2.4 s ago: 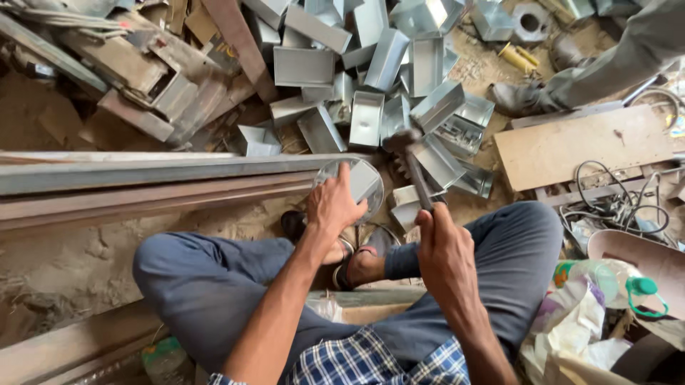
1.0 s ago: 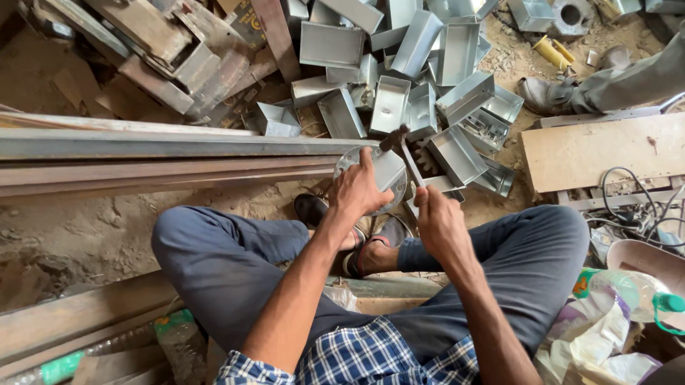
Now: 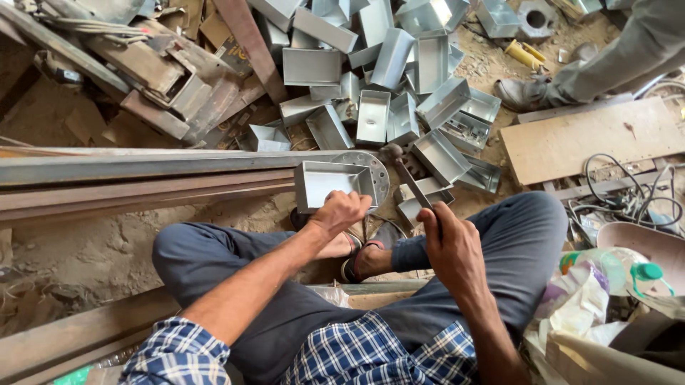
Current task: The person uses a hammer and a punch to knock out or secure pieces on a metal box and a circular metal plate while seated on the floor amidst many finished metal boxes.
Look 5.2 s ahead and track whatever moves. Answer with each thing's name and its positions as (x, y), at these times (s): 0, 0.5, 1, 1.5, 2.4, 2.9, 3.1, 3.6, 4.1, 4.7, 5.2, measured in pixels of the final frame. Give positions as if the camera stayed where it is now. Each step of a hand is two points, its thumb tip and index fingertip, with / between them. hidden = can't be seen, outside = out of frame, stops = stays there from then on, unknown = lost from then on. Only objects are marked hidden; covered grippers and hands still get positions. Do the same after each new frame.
ball-peen hammer: (408, 179) (401, 183) (414, 159) (427, 159) (410, 184) (421, 184) (424, 183) (417, 186) (422, 188) (413, 182) (399, 178)
open rectangular sheet-metal box: (334, 186) (328, 182) (357, 191) (360, 193) (354, 183) (347, 186) (349, 189) (354, 178) (348, 196) (334, 187) (341, 183)
left hand: (354, 197)/(351, 199) (344, 188)/(345, 190) (360, 210)/(353, 153) (362, 212)/(347, 147) (353, 178)/(337, 167) (339, 184)/(349, 190) (341, 187)/(352, 194) (362, 207)/(367, 166) (350, 223)/(351, 186) (365, 194)/(328, 146) (367, 196)/(332, 151)
right hand: (425, 210)/(427, 218) (413, 209)/(421, 219) (427, 193)/(425, 207) (436, 191)/(436, 208) (418, 211)/(409, 227) (426, 210)/(415, 222) (430, 210)/(418, 221) (420, 213)/(410, 225) (426, 215)/(416, 223) (420, 207)/(417, 213) (406, 206)/(410, 213)

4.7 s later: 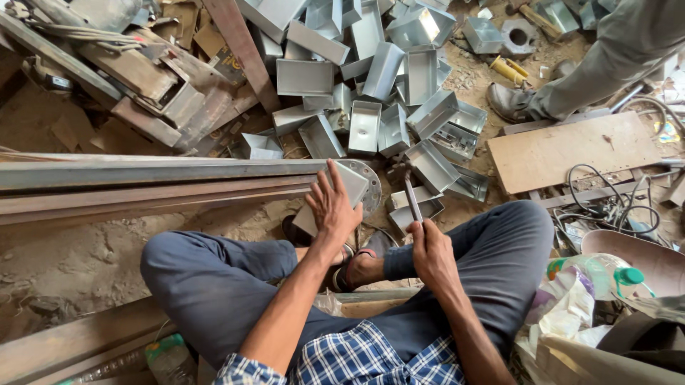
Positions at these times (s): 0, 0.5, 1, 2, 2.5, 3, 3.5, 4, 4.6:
ball-peen hammer: (411, 197) (396, 192) (432, 171) (415, 194) (411, 216) (412, 189) (399, 196) (411, 185) (396, 191)
open rectangular sheet-metal box: (331, 199) (338, 195) (336, 197) (338, 184) (340, 186) (340, 186) (339, 190) (341, 214) (339, 222)
left hand: (361, 207)/(325, 159) (363, 209)/(328, 164) (360, 207)/(326, 164) (366, 202)/(312, 167) (367, 204)/(315, 168) (365, 207)/(315, 169) (366, 213)/(316, 171) (331, 207)/(328, 194) (336, 215)/(341, 216)
right hand: (418, 221)/(415, 227) (404, 220)/(407, 227) (422, 205)/(420, 213) (421, 223)/(418, 231) (412, 253)/(414, 257) (420, 229)/(425, 241) (410, 233)/(407, 245) (386, 237)/(396, 225) (378, 236)/(388, 238)

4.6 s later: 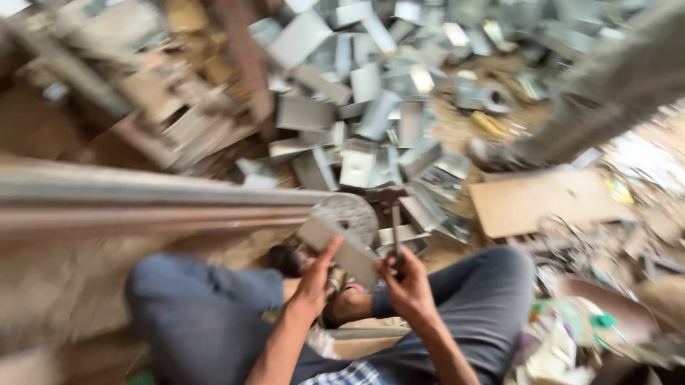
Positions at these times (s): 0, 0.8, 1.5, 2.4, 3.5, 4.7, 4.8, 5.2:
ball-peen hammer: (395, 220) (406, 222) (384, 227) (391, 228) (395, 215) (368, 224) (349, 228) (376, 198)
open rectangular sheet-metal box: (339, 249) (372, 261) (341, 221) (348, 224) (348, 220) (341, 229) (342, 223) (335, 222)
left hand: (337, 243)/(340, 244) (354, 272)/(378, 241) (353, 237)/(330, 204) (360, 240)/(340, 200) (358, 229)/(330, 187) (326, 241)/(287, 244) stops
right hand: (378, 264)/(387, 266) (394, 258)/(405, 258) (393, 250)/(389, 257) (399, 257)/(398, 260) (403, 249)/(401, 237) (375, 251)/(374, 250) (360, 260)/(367, 258) (383, 237)/(383, 245)

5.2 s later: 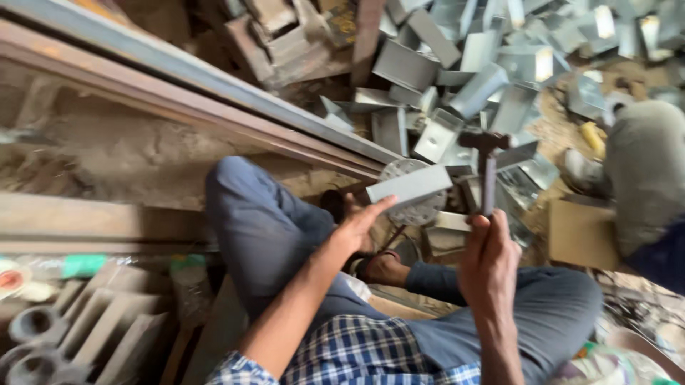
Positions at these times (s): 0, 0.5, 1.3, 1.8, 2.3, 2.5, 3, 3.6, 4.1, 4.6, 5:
ball-peen hammer: (487, 174) (491, 226) (479, 216) (496, 184) (477, 184) (531, 190) (555, 188) (580, 215) (613, 212) (544, 203) (455, 202)
open rectangular sheet-metal box: (408, 187) (419, 189) (409, 168) (398, 170) (398, 164) (404, 174) (407, 171) stops
left hand: (394, 201)/(351, 193) (445, 184)/(427, 145) (426, 204)/(391, 150) (418, 201)/(382, 152) (417, 199)/(383, 151) (422, 204)/(392, 153) (427, 204)/(400, 154) (424, 204)/(392, 151) stops
right hand: (480, 216)/(472, 224) (483, 256)/(472, 261) (476, 244)/(466, 247) (496, 227)/(483, 229) (480, 226)/(475, 223) (510, 234)/(504, 244) (527, 237)/(513, 246) (529, 251)/(515, 258) (543, 249)/(528, 261) (499, 245)/(491, 250) (452, 247)/(456, 250)

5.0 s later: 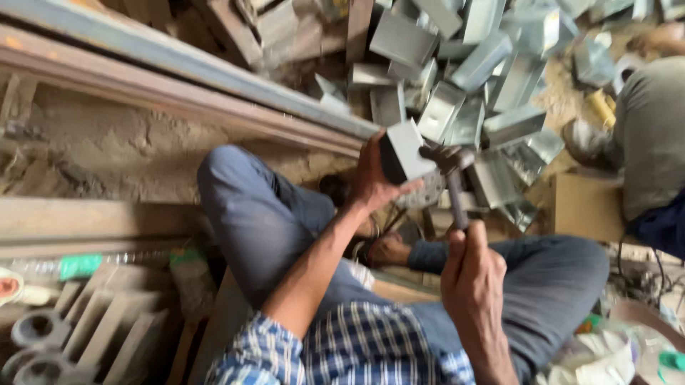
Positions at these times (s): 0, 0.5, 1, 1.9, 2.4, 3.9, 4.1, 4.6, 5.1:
ball-peen hammer: (454, 187) (610, 141) (515, 112) (462, 123) (489, 114) (496, 193) (500, 189) (489, 183) (476, 165)
open rectangular sheet-metal box: (406, 154) (405, 153) (410, 156) (411, 158) (407, 164) (391, 159) (393, 165) (398, 172) (400, 168)
left hand: (418, 184)/(385, 129) (418, 188)/(387, 128) (421, 191)/(394, 128) (421, 197)/(397, 133) (417, 193)/(394, 131) (404, 186)/(414, 140) (419, 203)/(416, 155) (406, 166)/(413, 152) (409, 158)/(410, 151)
right hand: (451, 234)/(455, 237) (544, 198)/(521, 205) (501, 172)/(504, 176) (461, 181)/(465, 198) (481, 179)/(485, 173) (492, 229)/(479, 246) (495, 225)/(482, 241) (490, 218)/(486, 226) (473, 192)/(476, 200)

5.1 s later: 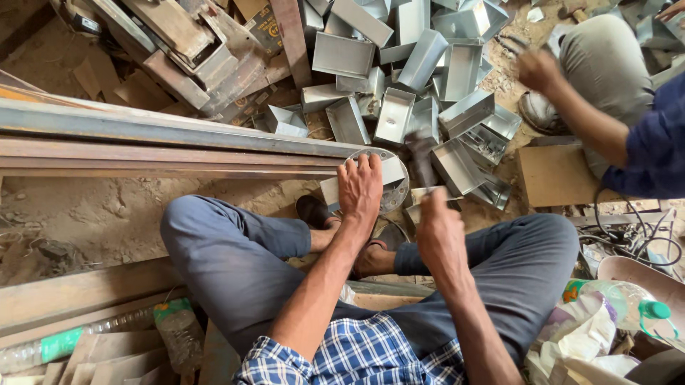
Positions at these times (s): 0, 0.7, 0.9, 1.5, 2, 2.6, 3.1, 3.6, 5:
ball-peen hammer: (424, 168) (415, 171) (502, 120) (502, 110) (468, 132) (426, 181) (420, 192) (414, 189) (429, 192)
left hand: (369, 170)/(368, 164) (368, 170)/(368, 163) (369, 171)/(368, 164) (371, 169)/(370, 164) (371, 168)/(369, 164) (386, 183)/(361, 155) (369, 175)/(329, 183) (362, 173)/(334, 187) (363, 172)/(347, 183)
right hand: (426, 194)/(432, 201) (424, 197)/(430, 207) (473, 178)/(470, 193) (469, 170)/(467, 182) (462, 176)/(463, 187) (426, 216)/(425, 219) (427, 224)/(421, 228) (424, 224)/(422, 231) (433, 222)/(430, 233)

